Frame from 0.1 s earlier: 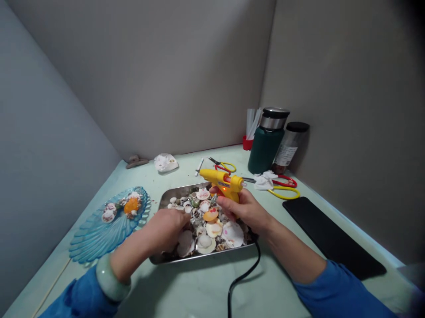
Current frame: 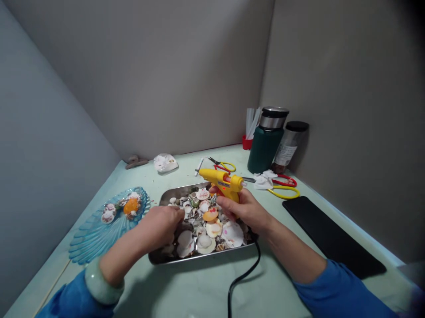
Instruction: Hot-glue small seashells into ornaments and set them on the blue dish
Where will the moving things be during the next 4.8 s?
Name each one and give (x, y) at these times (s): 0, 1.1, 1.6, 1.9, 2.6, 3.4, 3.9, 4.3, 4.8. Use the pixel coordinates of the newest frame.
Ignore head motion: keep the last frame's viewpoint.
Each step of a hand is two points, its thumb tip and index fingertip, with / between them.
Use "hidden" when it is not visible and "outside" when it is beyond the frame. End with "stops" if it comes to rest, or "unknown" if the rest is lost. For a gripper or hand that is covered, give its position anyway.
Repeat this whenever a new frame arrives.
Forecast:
left hand: (175, 222)/(178, 225) (198, 232)/(199, 227) (176, 216)/(186, 211) (185, 231)/(190, 232) (173, 233)/(176, 234) unknown

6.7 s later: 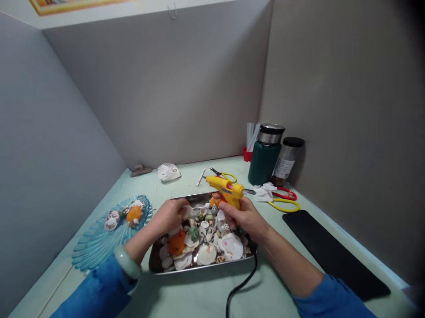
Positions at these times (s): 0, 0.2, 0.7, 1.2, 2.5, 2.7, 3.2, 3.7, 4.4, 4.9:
orange scallop shell: (215, 201) (215, 201) (212, 202) (191, 205) (187, 208) stops
white scallop shell: (183, 260) (183, 260) (183, 260) (183, 260) (183, 260) (183, 260) (185, 227) hidden hidden hidden
left hand: (184, 208)/(190, 209) (186, 212)/(190, 210) (212, 201)/(207, 199) (186, 206)/(189, 196) (200, 228)/(197, 232) (191, 210)/(185, 219) (191, 254)/(192, 241) (202, 222)/(201, 216) (203, 222)/(205, 223) (201, 241)/(202, 243)

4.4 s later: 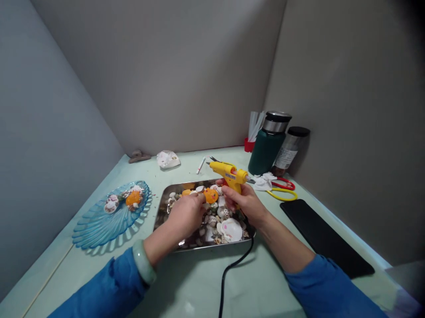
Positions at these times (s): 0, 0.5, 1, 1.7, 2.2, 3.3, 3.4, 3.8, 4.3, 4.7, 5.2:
orange scallop shell: (187, 193) (187, 193) (187, 193) (187, 193) (187, 193) hidden hidden hidden (223, 187) (205, 191) (174, 201)
left hand: (203, 207)/(205, 208) (201, 224)/(202, 226) (186, 213)/(188, 217) (174, 202)/(178, 204) (180, 195)/(182, 196) (172, 205)/(179, 205) (173, 205)/(177, 205) (181, 197)/(186, 193) (222, 193)/(218, 191) (200, 190)/(201, 190) (166, 202)/(174, 202)

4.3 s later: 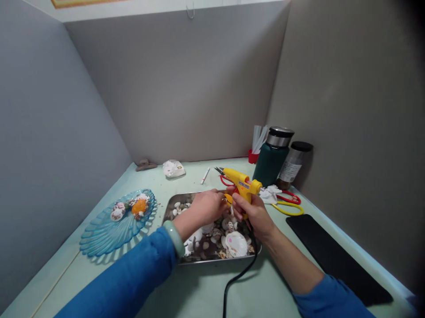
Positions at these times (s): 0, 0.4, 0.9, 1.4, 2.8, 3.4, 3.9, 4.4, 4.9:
yellow hot glue gun: (242, 184) (241, 184) (239, 187) (216, 193) (231, 182) stops
orange scallop shell: (228, 199) (210, 202) (180, 212) hidden (200, 207) stops
left hand: (226, 204)/(223, 203) (205, 201)/(206, 201) (172, 213)/(179, 212) (194, 213)/(196, 215) (169, 212)/(177, 215) (177, 211)/(176, 216) (174, 251)/(178, 245) (185, 210)/(179, 215) (178, 219)/(181, 217)
right hand: (233, 194)/(228, 190) (232, 195)/(228, 191) (230, 197)/(225, 193) (204, 207)/(209, 206) (220, 194)/(222, 190) stops

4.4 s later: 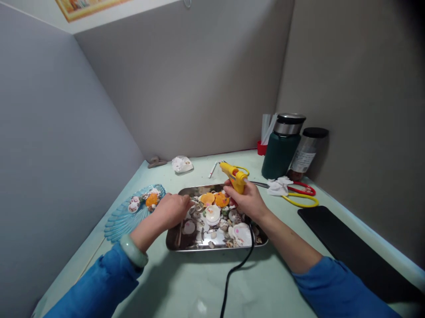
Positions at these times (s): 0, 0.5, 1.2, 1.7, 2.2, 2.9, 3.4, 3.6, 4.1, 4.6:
yellow hot glue gun: (234, 176) (234, 175) (231, 178) (228, 184) (226, 184) (225, 187) (224, 190) (224, 190) (223, 189) (224, 186)
small white shell: hidden (186, 208) (196, 195) (190, 198) (193, 202) (196, 206) hidden hidden hidden hidden
left hand: (192, 202)/(187, 207) (186, 211)/(189, 209) (195, 197)/(197, 190) (193, 198)/(193, 197) (192, 210)/(198, 209) (194, 203)/(196, 205) (197, 218)/(204, 220) (203, 230)/(205, 237) (207, 227)/(213, 232) (226, 237)/(228, 240)
right hand: (224, 187)/(226, 184) (224, 187)/(226, 185) (222, 189)/(223, 186) (220, 199)/(217, 194) (217, 196)/(217, 192) (216, 200)/(216, 195) (217, 202)/(216, 196) (217, 201)/(217, 196) (217, 200)/(217, 196) (219, 198)/(217, 191)

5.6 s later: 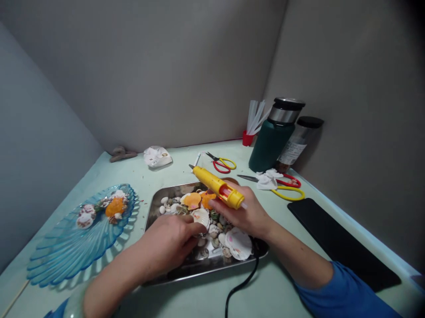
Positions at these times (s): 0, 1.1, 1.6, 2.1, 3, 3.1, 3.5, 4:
left hand: (194, 236)/(200, 238) (185, 216)/(189, 217) (201, 216)/(210, 207) (189, 210)/(190, 210) (188, 253)/(195, 247) (191, 253)/(197, 249) (192, 235)/(195, 229) (194, 218)/(196, 218)

